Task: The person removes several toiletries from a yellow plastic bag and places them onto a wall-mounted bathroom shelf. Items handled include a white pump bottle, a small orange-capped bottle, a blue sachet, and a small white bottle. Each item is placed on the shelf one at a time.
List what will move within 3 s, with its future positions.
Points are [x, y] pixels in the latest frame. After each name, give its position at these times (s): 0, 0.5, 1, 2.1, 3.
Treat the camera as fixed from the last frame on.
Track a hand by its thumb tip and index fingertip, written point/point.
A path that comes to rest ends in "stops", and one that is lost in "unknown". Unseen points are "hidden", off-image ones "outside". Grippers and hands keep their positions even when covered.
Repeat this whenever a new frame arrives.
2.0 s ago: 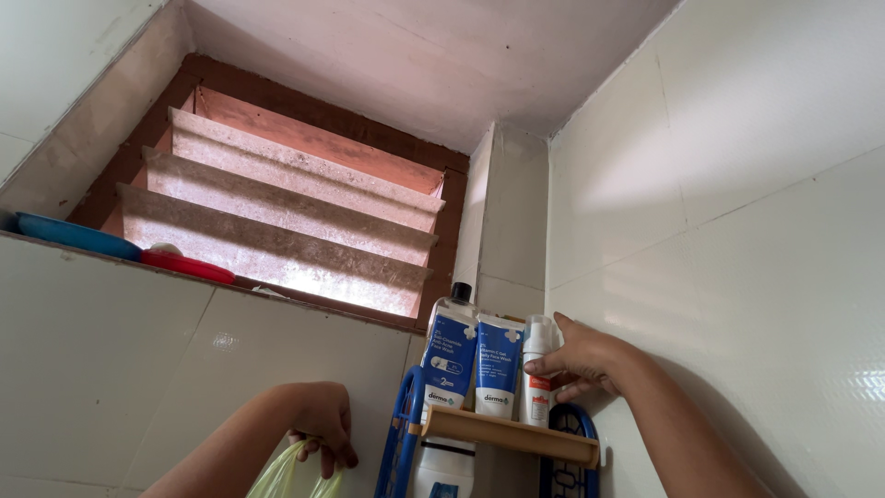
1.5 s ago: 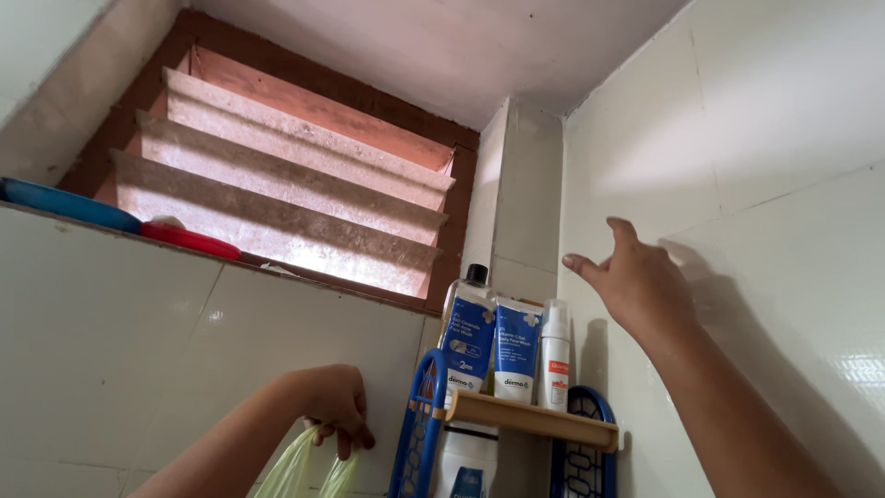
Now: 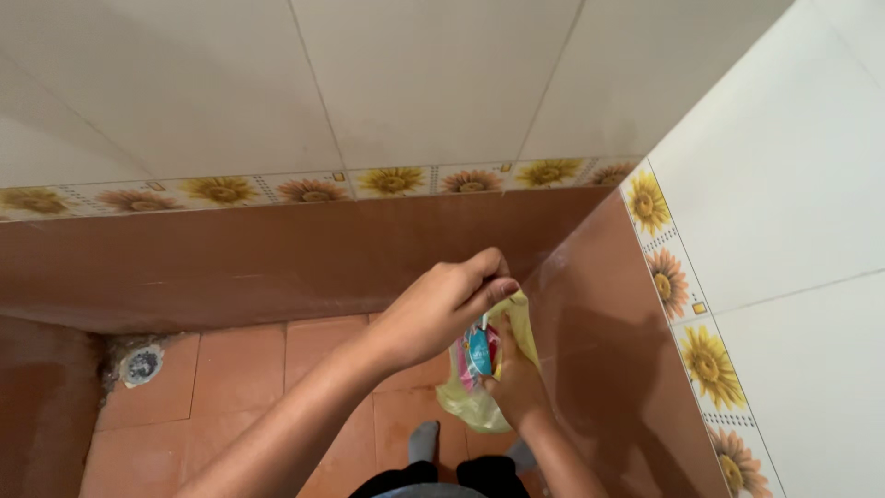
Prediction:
yellow plastic bag: [484, 376] [519, 351] [518, 355] [527, 371] [541, 383]
small clear plastic container: hidden [514, 367] hidden [525, 368] [528, 383]
left hand: [509, 283]/[494, 290] [534, 298]/[530, 324] [559, 344]/[534, 358] [535, 336]/[512, 332] [545, 375]/[528, 358]
right hand: [483, 374]/[505, 311] [524, 361]/[534, 315] [503, 308]/[502, 313] [532, 382]/[532, 324] [551, 368]/[541, 345]

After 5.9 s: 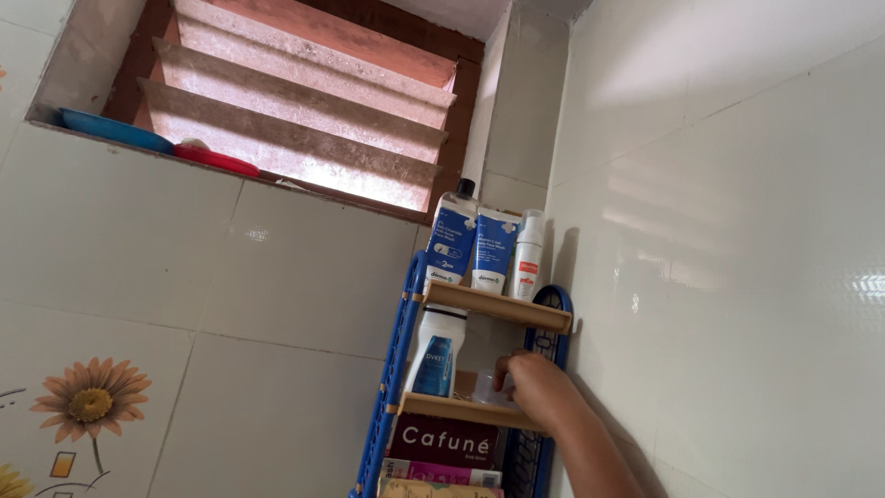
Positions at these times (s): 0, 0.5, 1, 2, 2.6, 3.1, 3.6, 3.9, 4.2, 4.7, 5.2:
right hand: [519, 397]/[503, 394] [517, 396]/[522, 381] outside outside outside outside outside outside outside outside outside

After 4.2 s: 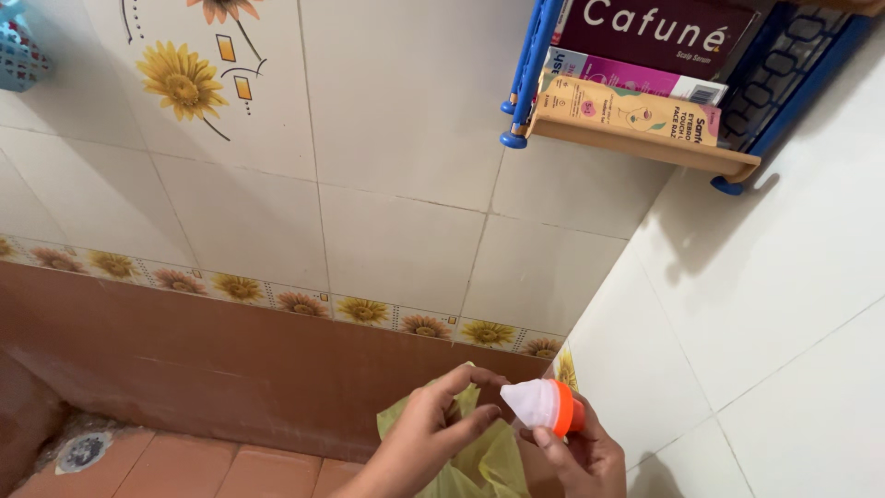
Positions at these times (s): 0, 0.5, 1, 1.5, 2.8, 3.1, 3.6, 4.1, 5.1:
yellow plastic bag: [467, 457] [496, 468] [482, 466] [486, 466] [474, 487] [483, 495] [469, 494] stops
small white bottle with orange cap: [545, 407] [549, 409] [528, 404] [541, 405] [520, 404] [538, 404] [551, 411] [541, 409] [520, 403]
left hand: [496, 414]/[501, 388] [524, 411]/[519, 393] [506, 391]/[501, 389] [519, 409]/[519, 393] [498, 405]/[495, 392] [512, 412]/[511, 391] [518, 414]/[515, 405] [519, 411]/[515, 398] [498, 401]/[491, 400]
right hand: [541, 429]/[547, 389] [544, 437]/[546, 396] [549, 429]/[529, 405] [560, 457]/[536, 395] [505, 434]/[520, 380] [518, 424]/[525, 391] [546, 427]/[539, 397] [556, 418]/[531, 396] [569, 407]/[554, 402]

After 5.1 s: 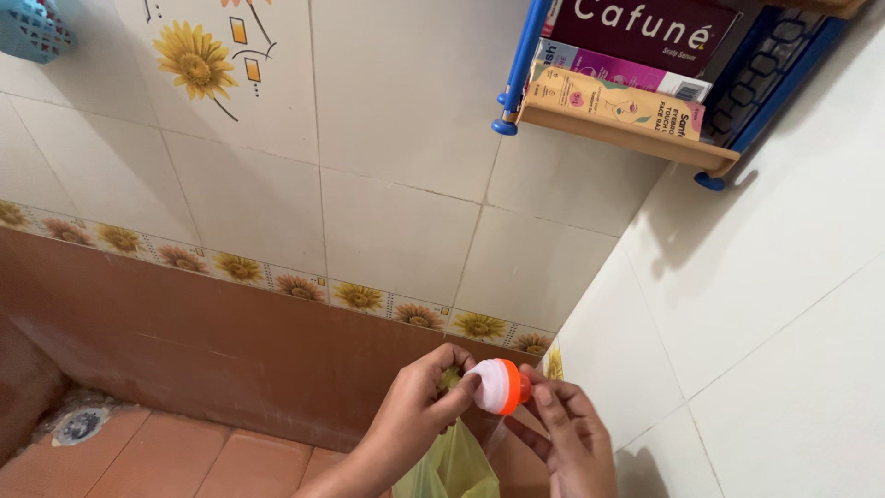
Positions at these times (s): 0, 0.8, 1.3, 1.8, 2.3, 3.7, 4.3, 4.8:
yellow plastic bag: [449, 466] [452, 464] [461, 472] [448, 477] [444, 472] [464, 467] [433, 450] [444, 460]
small white bottle with orange cap: [501, 386] [505, 391] [516, 403] [507, 400] [499, 407] [516, 388] [478, 362] [504, 389]
left hand: [478, 380]/[472, 380] [488, 398]/[478, 380] [492, 413]/[489, 390] [484, 399]/[476, 385] [473, 398]/[469, 390] [489, 391]/[495, 377] [453, 365]/[452, 353] [473, 377]/[461, 381]
right hand: [548, 392]/[535, 389] [501, 415]/[535, 359] [498, 419]/[541, 348] [512, 409]/[530, 364] [532, 404]/[522, 384] [514, 404]/[504, 374] [547, 400]/[538, 389] [496, 414]/[522, 372]

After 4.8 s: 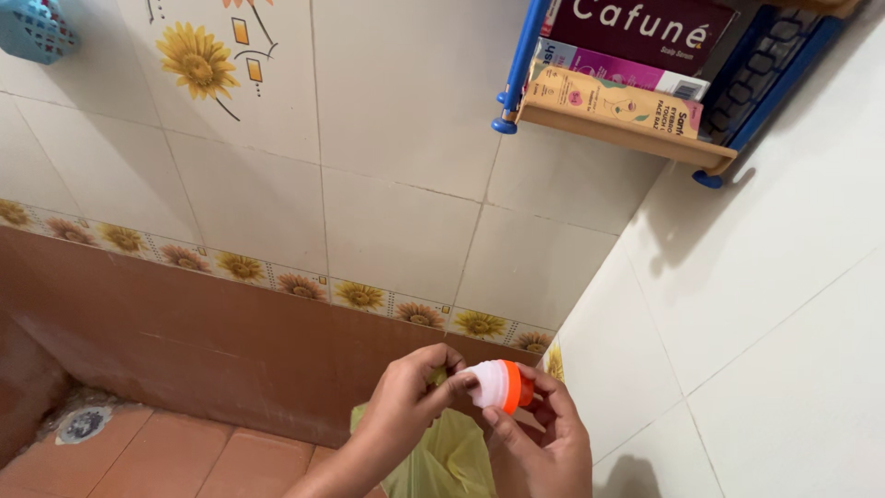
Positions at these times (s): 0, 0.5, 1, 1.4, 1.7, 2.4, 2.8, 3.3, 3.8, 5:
yellow plastic bag: [440, 457] [441, 457] [430, 469] [440, 463] [444, 453] [453, 462] [462, 472] [447, 470] [468, 474] [458, 469]
small white bottle with orange cap: [499, 386] [497, 382] [468, 379] [476, 379] [472, 391] [507, 410] [513, 415] [509, 395] [519, 397] [523, 396]
left hand: [469, 373]/[456, 378] [470, 384]/[467, 376] [463, 377]/[473, 358] [460, 384]/[469, 358] [463, 396]/[455, 385] [479, 380]/[491, 392] [497, 412]/[495, 401] [499, 425]/[487, 378] [498, 415]/[492, 391] [490, 408]/[487, 394]
right hand: [491, 410]/[518, 369] [491, 416]/[515, 358] [461, 416]/[475, 356] [477, 414]/[489, 364] [470, 420]/[482, 372] [509, 412]/[513, 391] [509, 412]/[520, 392] [522, 403]/[532, 402] [541, 395]/[513, 378] [530, 398]/[510, 375]

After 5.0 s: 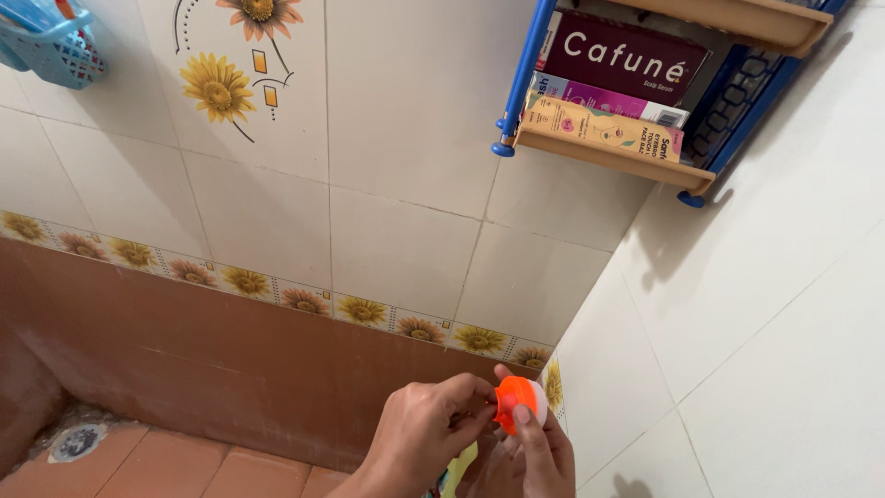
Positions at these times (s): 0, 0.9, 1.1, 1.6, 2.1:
yellow plastic bag: [456, 470] [442, 468] [455, 472] [465, 463] [450, 446]
small white bottle with orange cap: [520, 404] [515, 397] [504, 404] [497, 405] [494, 398]
left hand: [488, 413]/[485, 399] [470, 396]/[470, 380] [482, 391]/[492, 397] [479, 391]/[490, 390] [470, 374]/[483, 381]
right hand: [527, 408]/[508, 387] [522, 411]/[529, 392] [491, 425]/[509, 390] [483, 430]/[496, 400] [480, 437]/[513, 384]

